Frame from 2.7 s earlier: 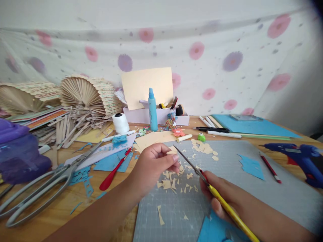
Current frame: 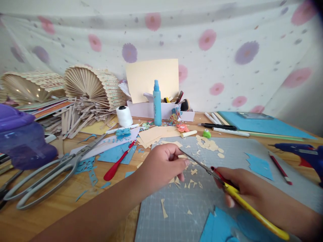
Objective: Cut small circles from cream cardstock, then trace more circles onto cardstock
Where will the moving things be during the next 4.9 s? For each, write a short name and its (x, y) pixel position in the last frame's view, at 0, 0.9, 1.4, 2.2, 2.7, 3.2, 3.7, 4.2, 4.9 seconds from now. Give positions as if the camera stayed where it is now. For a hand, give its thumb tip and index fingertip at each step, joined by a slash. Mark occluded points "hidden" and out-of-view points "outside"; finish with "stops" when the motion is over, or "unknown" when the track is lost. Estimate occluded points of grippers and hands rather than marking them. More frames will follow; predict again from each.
scissors with yellow and red handles: (220, 180) (222, 177) (224, 176) (218, 181) (221, 175) (248, 139) (243, 144) (230, 155) (220, 150)
small cream cardstock piece: (183, 157) (182, 157) (175, 151) (181, 154) (181, 157) (209, 142) hidden hidden hidden
small cream cardstock piece: (141, 167) (141, 167) (141, 167) (141, 167) (141, 167) (141, 167) (141, 167) (141, 167) (143, 159)
left hand: (189, 162)/(185, 165) (185, 161)/(181, 164) (179, 158)/(170, 157) (188, 158)/(177, 162) (188, 161)/(179, 163) (208, 146)/(207, 149) (184, 130)/(180, 128) (143, 173)/(147, 160) (144, 163)/(140, 164)

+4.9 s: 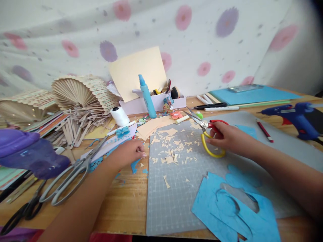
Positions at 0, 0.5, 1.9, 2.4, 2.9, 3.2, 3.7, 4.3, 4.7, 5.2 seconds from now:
scissors with yellow and red handles: (208, 127) (203, 126) (201, 152) (207, 144) (205, 155) (204, 154) (207, 156) (209, 145) (203, 152) (203, 153)
small cream cardstock piece: (144, 150) (155, 134) (173, 139) (170, 137) (169, 140) (170, 142) (170, 144) (167, 135) (169, 135) (173, 140)
left hand: (146, 153)/(142, 155) (156, 134)/(152, 138) (177, 140)/(175, 147) (175, 139)/(169, 147) (178, 142)/(170, 143) (177, 144)/(168, 146) (179, 147)/(170, 147) (168, 132)/(172, 136) (173, 137)/(172, 143) (177, 143)/(175, 149)
right hand: (205, 140)/(213, 136) (205, 138)/(204, 128) (208, 165)/(200, 160) (205, 157)/(209, 156) (207, 167)/(202, 165) (206, 167)/(211, 164) (208, 164)/(211, 163) (209, 157)/(206, 157) (205, 164)/(199, 163) (203, 164)/(199, 167)

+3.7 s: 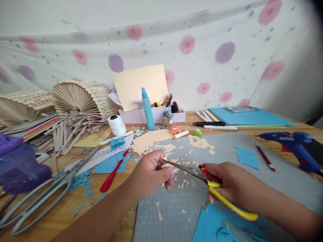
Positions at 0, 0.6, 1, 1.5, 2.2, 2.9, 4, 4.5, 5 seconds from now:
scissors with yellow and red handles: (207, 182) (209, 169) (203, 177) (203, 179) (202, 179) (207, 165) (202, 180) stops
small cream cardstock piece: (167, 166) (165, 155) (168, 155) (171, 161) (170, 160) (166, 161) (167, 156) stops
left hand: (177, 170)/(167, 169) (167, 151)/(170, 156) (171, 157)/(170, 165) (175, 164)/(172, 171) (176, 164)/(172, 172) (177, 163)/(169, 163) (170, 157)/(164, 150) (170, 156)/(161, 147) (170, 155)/(171, 164)
right hand: (208, 192)/(211, 191) (209, 184)/(206, 183) (204, 194)/(198, 190) (203, 194)/(198, 196) (202, 193)/(203, 196) (205, 183)/(207, 183) (202, 196)/(199, 190) (197, 189)/(201, 191) (200, 190)/(201, 191)

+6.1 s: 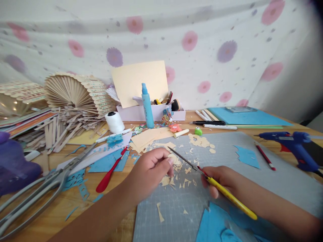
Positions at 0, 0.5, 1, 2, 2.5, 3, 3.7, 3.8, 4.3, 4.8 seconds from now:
scissors with yellow and red handles: (206, 176) (208, 173) (202, 176) (203, 175) (203, 173) (207, 184) (203, 179) (202, 179) stops
small cream cardstock piece: (172, 157) (171, 154) (168, 149) (168, 150) (166, 147) (152, 143) (151, 147) (154, 147) (159, 144) (165, 151)
left hand: (173, 159)/(173, 174) (174, 154)/(172, 165) (175, 152)/(171, 162) (173, 153)/(170, 162) (168, 148)/(168, 157) (162, 146)/(151, 151) (154, 140)/(148, 156) (158, 141)/(153, 155) (166, 145)/(164, 143) (169, 148)/(163, 151)
right hand: (207, 193)/(213, 196) (207, 188)/(201, 188) (197, 193)/(202, 195) (200, 189)/(207, 194) (201, 185)/(206, 190) (204, 200)/(203, 204) (200, 200)/(197, 181) (200, 199)/(197, 179) (195, 184)/(198, 182) (195, 186)/(199, 184)

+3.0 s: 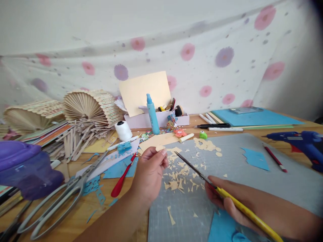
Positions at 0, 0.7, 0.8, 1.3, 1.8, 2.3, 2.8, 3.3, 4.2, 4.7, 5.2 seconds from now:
scissors with yellow and red handles: (214, 186) (211, 182) (210, 182) (211, 178) (210, 180) (210, 181) stops
small cream cardstock piece: (160, 149) (159, 152) (162, 153) (167, 150) (172, 155) (177, 160) (178, 162) (178, 162) (174, 158) (177, 161) (177, 160)
left hand: (169, 151)/(159, 156) (162, 146)/(157, 161) (165, 147)/(162, 160) (173, 150)/(171, 148) (176, 153)/(170, 156) (184, 159)/(177, 163) (182, 160)/(177, 163) (183, 162)/(178, 164) (179, 158)/(177, 161) (181, 162)/(177, 166) (182, 161)/(178, 166)
right hand: (212, 201)/(213, 206) (209, 203)/(205, 184) (209, 202)/(206, 183) (203, 187)/(206, 185) (203, 189)/(208, 188) unknown

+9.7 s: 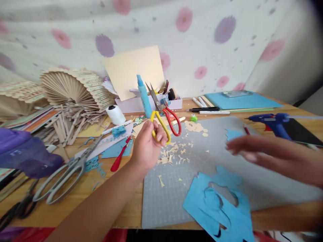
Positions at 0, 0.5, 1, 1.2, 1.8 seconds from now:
scissors with yellow and red handles: (160, 111) (183, 105) (200, 99) (203, 109) (206, 141)
left hand: (152, 119)/(157, 130) (177, 123)/(179, 126) (168, 132)/(167, 128) (167, 128)/(166, 125) (163, 137)/(163, 129)

